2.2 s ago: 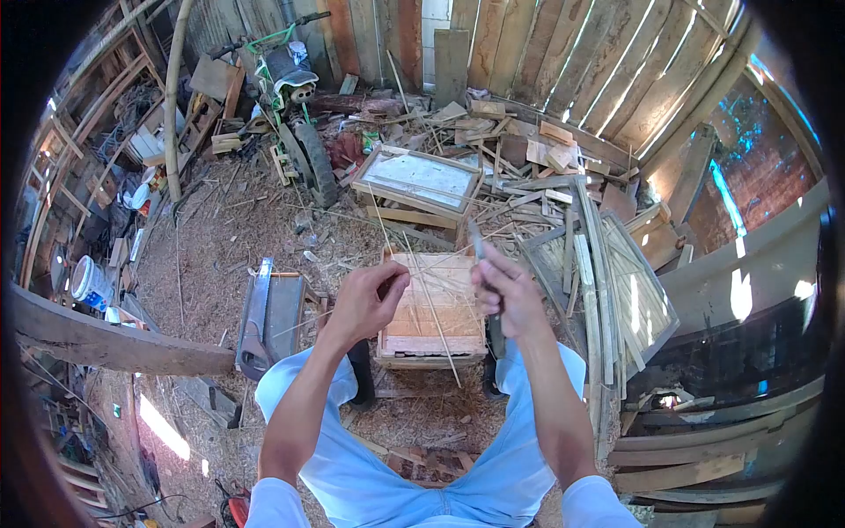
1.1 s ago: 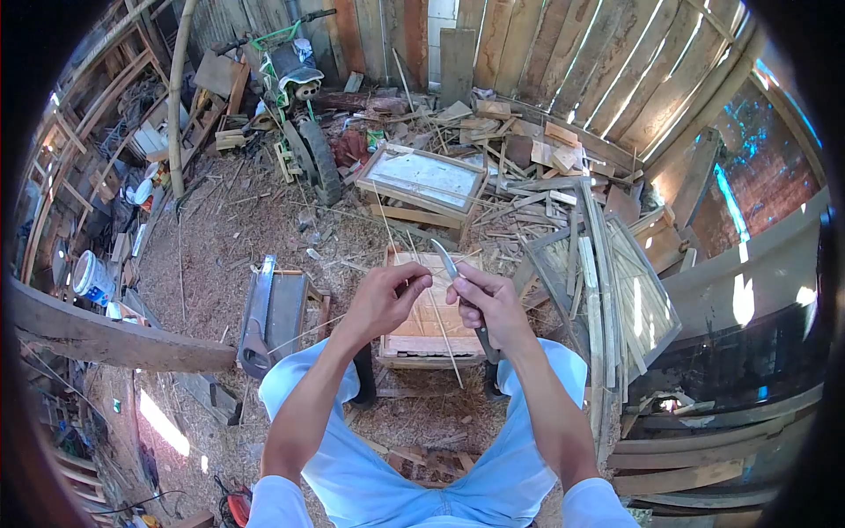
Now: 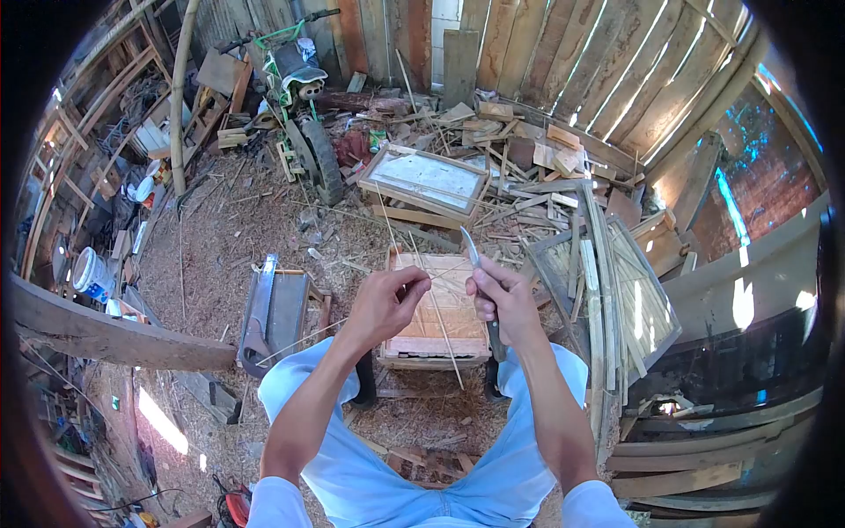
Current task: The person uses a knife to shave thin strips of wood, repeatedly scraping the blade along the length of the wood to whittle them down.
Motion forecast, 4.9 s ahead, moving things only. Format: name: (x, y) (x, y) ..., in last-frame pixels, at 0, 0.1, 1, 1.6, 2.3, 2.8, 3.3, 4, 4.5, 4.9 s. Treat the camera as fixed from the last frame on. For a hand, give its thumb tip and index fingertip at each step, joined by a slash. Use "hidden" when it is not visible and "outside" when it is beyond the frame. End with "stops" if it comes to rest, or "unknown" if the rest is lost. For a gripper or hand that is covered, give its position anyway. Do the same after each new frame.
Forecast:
knife with dark handle: (483, 292) (469, 300) (456, 306) (495, 287) (455, 309) (503, 287) (520, 280) (521, 280) (514, 277) (508, 281)
thin wood strip: (409, 284) (410, 283) (413, 289) (409, 290) (422, 284) (424, 284) (414, 282) (443, 271) (444, 267) (449, 267)
left hand: (426, 282)/(424, 281) (427, 283)/(425, 281) (431, 284)/(430, 283) (426, 279)/(427, 282) (429, 282)/(429, 277) (429, 283)/(427, 282) (417, 285)/(414, 280) (409, 280)/(407, 275) (410, 268)/(412, 266) (415, 273)/(419, 270)
right hand: (474, 275)/(462, 261) (467, 279)/(456, 269) (452, 291)/(441, 273) (495, 263)/(484, 245) (445, 294)/(436, 277) (499, 264)/(489, 249) (517, 248)/(505, 242) (518, 245)/(510, 249) (522, 248)/(511, 238) (506, 253)/(497, 239)

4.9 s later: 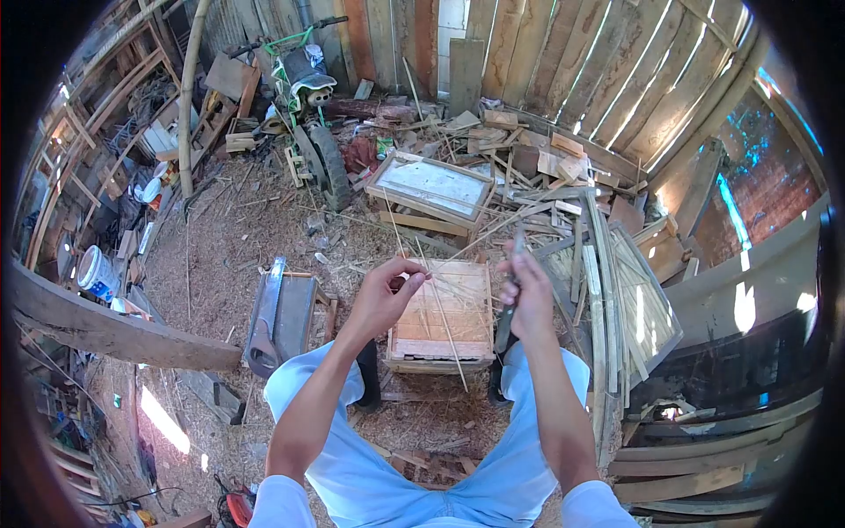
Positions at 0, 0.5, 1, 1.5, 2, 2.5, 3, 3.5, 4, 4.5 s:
knife with dark handle: (512, 284) (482, 295) (487, 295) (485, 296) (486, 296) (485, 298) (500, 288) (488, 298) (485, 296) (479, 303)
thin wood strip: (456, 269) (456, 269) (455, 268) (455, 268) (454, 268) (453, 268) (450, 268) (450, 271) (442, 277) (439, 276)
right hand: (511, 256)/(502, 243) (476, 275)/(465, 261) (482, 269)/(478, 256) (477, 273)/(477, 260) (476, 274)/(476, 262) (478, 273)/(477, 269) (492, 269)/(487, 250) (484, 273)/(474, 258) (480, 274)/(470, 258) (471, 283)/(459, 268)

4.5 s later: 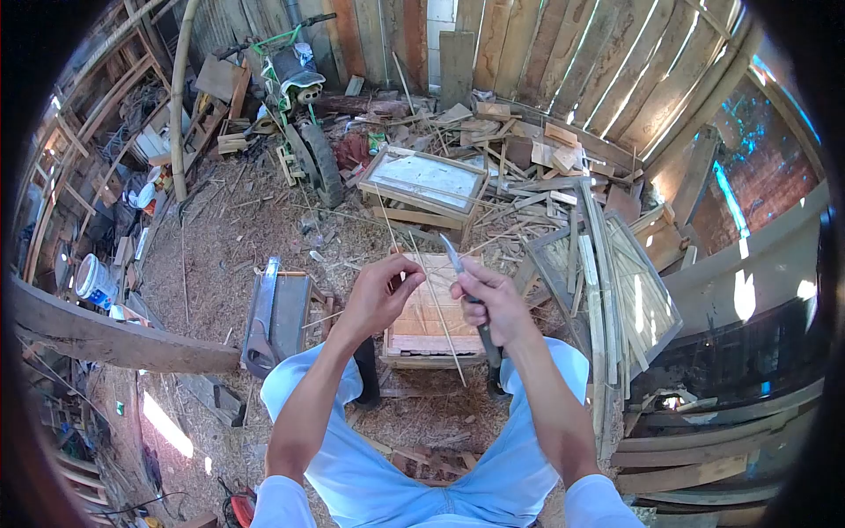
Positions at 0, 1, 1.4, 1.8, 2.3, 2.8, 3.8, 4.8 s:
knife with dark handle: (473, 297) (515, 277) (508, 276) (463, 298) (495, 285) (496, 290) (473, 277) (478, 267)
thin wood strip: (430, 271) (417, 267) (420, 264) (424, 271) (416, 268) (419, 268) (399, 217) (364, 230)
left hand: (424, 278)/(419, 273) (405, 274)/(401, 271) (404, 274)/(402, 273) (423, 271)/(419, 268) (411, 269)/(409, 265) (415, 272)/(412, 267) (402, 229)/(407, 227) (369, 227)/(368, 219)
right hand: (463, 277)/(451, 262) (512, 250)/(504, 234) (504, 255)/(494, 240) (460, 279)/(449, 267) (486, 264)/(478, 242) (494, 263)/(482, 245) (452, 263)/(450, 260) (471, 259)/(472, 256)

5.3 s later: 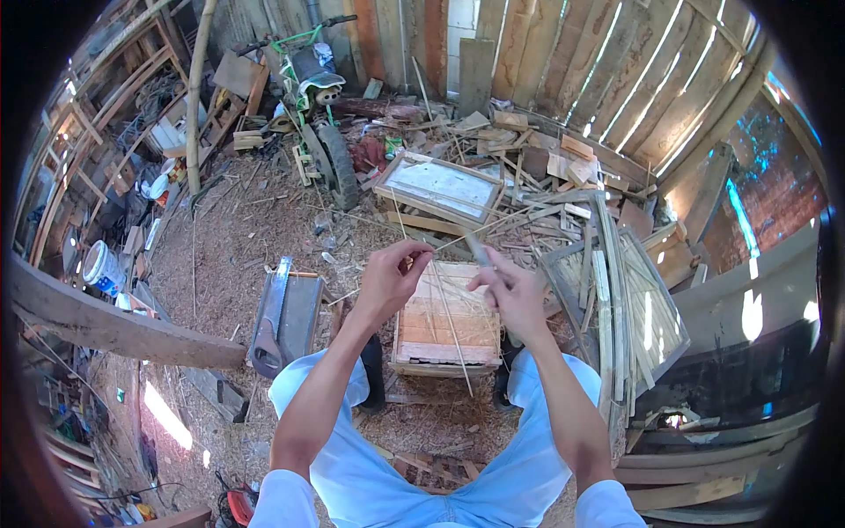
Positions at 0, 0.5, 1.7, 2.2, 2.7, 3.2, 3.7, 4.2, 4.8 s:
knife with dark handle: (496, 284) (482, 291) (513, 279) (488, 295) (535, 270) (520, 283) (502, 291) (511, 282) (545, 276)
thin wood strip: (433, 251) (455, 274) (447, 266) (453, 270) (445, 264) (448, 268) (451, 269) (449, 267) (437, 263)
left hand: (429, 254)/(429, 247) (446, 272)/(445, 271) (436, 273)/(432, 270) (444, 277)/(441, 272) (427, 274)/(425, 272) (434, 276)/(431, 275) (438, 274)/(434, 274) (428, 275)/(426, 273) (410, 270)/(409, 267)
right hand: (487, 269)/(490, 239) (475, 276)/(461, 264) (506, 261)/(495, 243) (483, 274)/(471, 260) (530, 253)/(519, 237) (517, 259)/(505, 245) (497, 266)/(484, 252) (510, 261)/(496, 250) (545, 251)/(534, 235)

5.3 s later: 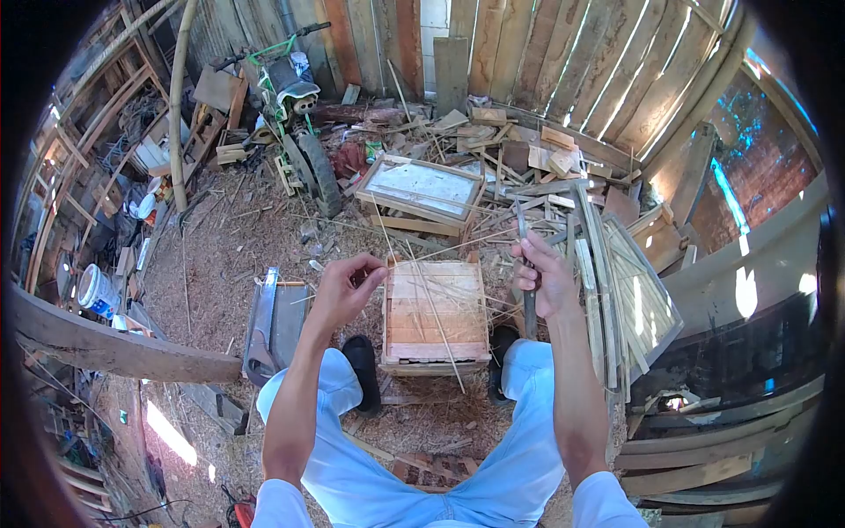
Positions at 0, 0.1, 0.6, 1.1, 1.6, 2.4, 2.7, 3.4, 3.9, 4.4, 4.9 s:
knife with dark handle: (528, 268) (534, 271) (541, 266) (461, 287) (464, 293) (497, 273) (458, 300) (485, 280) (520, 266) stops
thin wood strip: (403, 263) (402, 263) (371, 247) (422, 263) (423, 267) (418, 268) (426, 272) (410, 271) (399, 266) stops
left hand: (383, 271)/(381, 269) (381, 270)/(380, 266) (362, 254)/(360, 254) (415, 267)/(412, 263) (419, 274)/(416, 271) (409, 274)/(406, 271) (419, 277)/(416, 273) (401, 278)/(401, 272) (386, 275)/(386, 269) (379, 271)/(379, 265) (377, 272)/(374, 267)
right hand: (527, 241)/(517, 224) (534, 238)/(524, 221) (543, 239)/(536, 220) (452, 269)/(442, 255) (457, 270)/(445, 260) (493, 249)/(483, 236) (455, 276)/(446, 264) (482, 261)/(470, 246) (514, 246)/(505, 228) stops

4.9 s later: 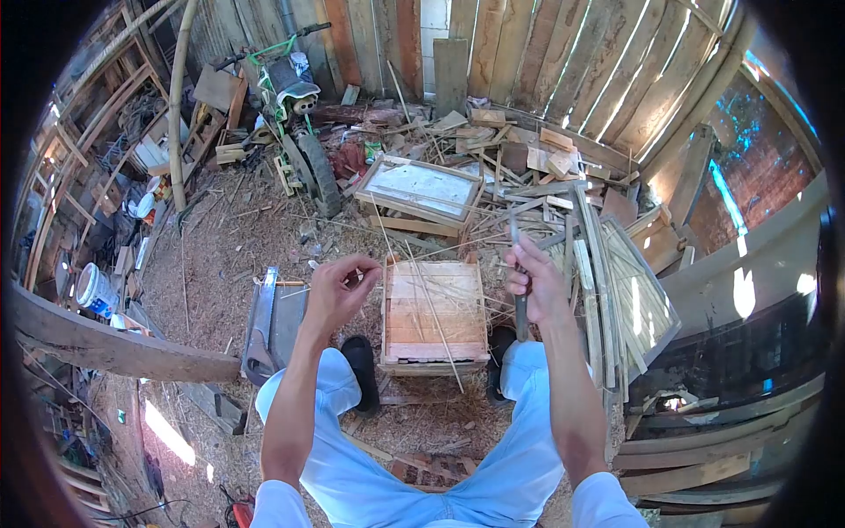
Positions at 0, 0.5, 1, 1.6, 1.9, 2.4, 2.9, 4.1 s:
knife with dark handle: (519, 269) (492, 276) (467, 288) (494, 273) (491, 273) (493, 265) (447, 291) (455, 300)
thin wood strip: (395, 265) (392, 234) (371, 235) (333, 246) (373, 252) (388, 255) (422, 275) (423, 281)
left hand: (377, 271)/(375, 267) (389, 245)/(391, 240) (382, 237)/(385, 237) (291, 235)/(281, 230) (381, 263)/(380, 243) (384, 258)/(381, 255) (417, 278)/(419, 274) (420, 286)/(419, 283)
right hand: (517, 248)/(509, 229) (490, 252)/(485, 233) (449, 283)/(451, 283) (486, 266)/(488, 263) (484, 262)/(487, 257) (490, 243)/(488, 221) (439, 277)/(425, 269) (447, 283)/(434, 276)

